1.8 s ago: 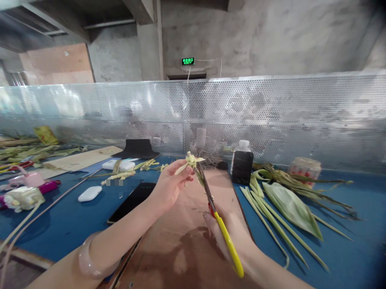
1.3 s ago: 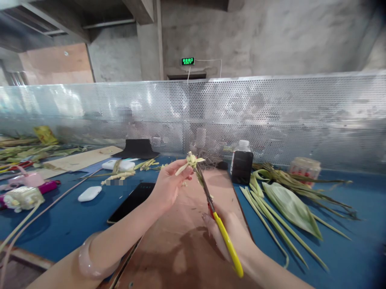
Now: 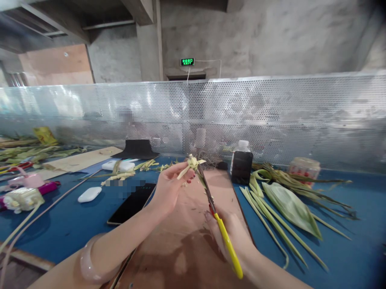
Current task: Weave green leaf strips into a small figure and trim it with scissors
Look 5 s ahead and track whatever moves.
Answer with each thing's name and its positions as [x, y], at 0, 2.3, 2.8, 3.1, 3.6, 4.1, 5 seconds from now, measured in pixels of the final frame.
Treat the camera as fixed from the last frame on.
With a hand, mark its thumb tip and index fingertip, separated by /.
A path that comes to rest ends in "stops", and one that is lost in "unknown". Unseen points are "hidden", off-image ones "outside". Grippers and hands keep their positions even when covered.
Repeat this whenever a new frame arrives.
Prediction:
scissors with yellow and red handles: [216, 213] hidden hidden [220, 211] [225, 204] [219, 209] [219, 210]
left hand: [193, 171]/[191, 167] [186, 162]/[193, 158] [190, 168]/[183, 152] [193, 170]/[191, 161] [192, 168]/[188, 161] [192, 169]/[188, 162] [196, 173]/[193, 164]

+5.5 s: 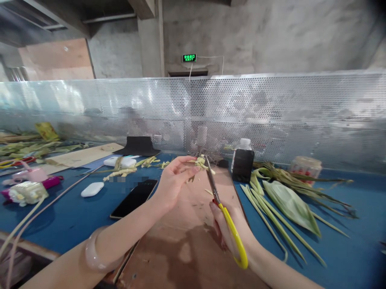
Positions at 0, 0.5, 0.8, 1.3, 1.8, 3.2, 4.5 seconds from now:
scissors with yellow and red handles: [220, 205] [219, 204] [219, 204] [218, 203] [218, 203] [218, 202] [220, 196]

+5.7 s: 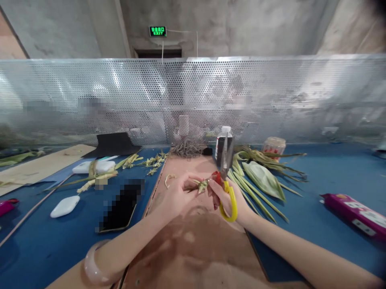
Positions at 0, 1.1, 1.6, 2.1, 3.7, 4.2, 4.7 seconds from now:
scissors with yellow and red handles: [223, 178] [225, 181] [225, 176] [229, 170] hidden [189, 169] [187, 172]
small woven leaf figure: [203, 185] [206, 196] [167, 162] [155, 163] [185, 186] [166, 170] [171, 172]
left hand: [205, 191]/[202, 182] [209, 200]/[213, 198] [168, 159]/[169, 161] [155, 158]/[155, 161] [189, 184]/[190, 186] [167, 163]/[168, 165] [173, 168]/[174, 168]
right hand: [209, 182]/[211, 188] [211, 188]/[215, 189] [228, 184]/[233, 182] [234, 178]/[238, 169] unknown

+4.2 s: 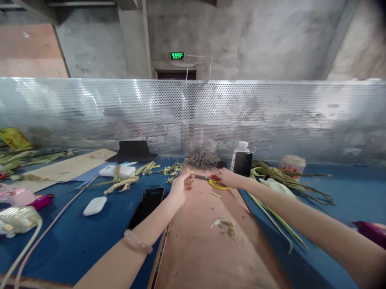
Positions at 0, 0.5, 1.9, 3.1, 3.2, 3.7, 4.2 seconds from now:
small woven leaf figure: [189, 178] [193, 181] [178, 176] hidden hidden [188, 182] [187, 182]
left hand: [190, 172]/[191, 174] [196, 176]/[197, 177] [176, 169]/[178, 169] unknown
right hand: [217, 183]/[214, 178] [229, 216]/[225, 217] [189, 183]/[187, 178] [247, 191]/[250, 192] [262, 198]/[266, 202] [244, 198]/[243, 193] [234, 201]/[232, 195]

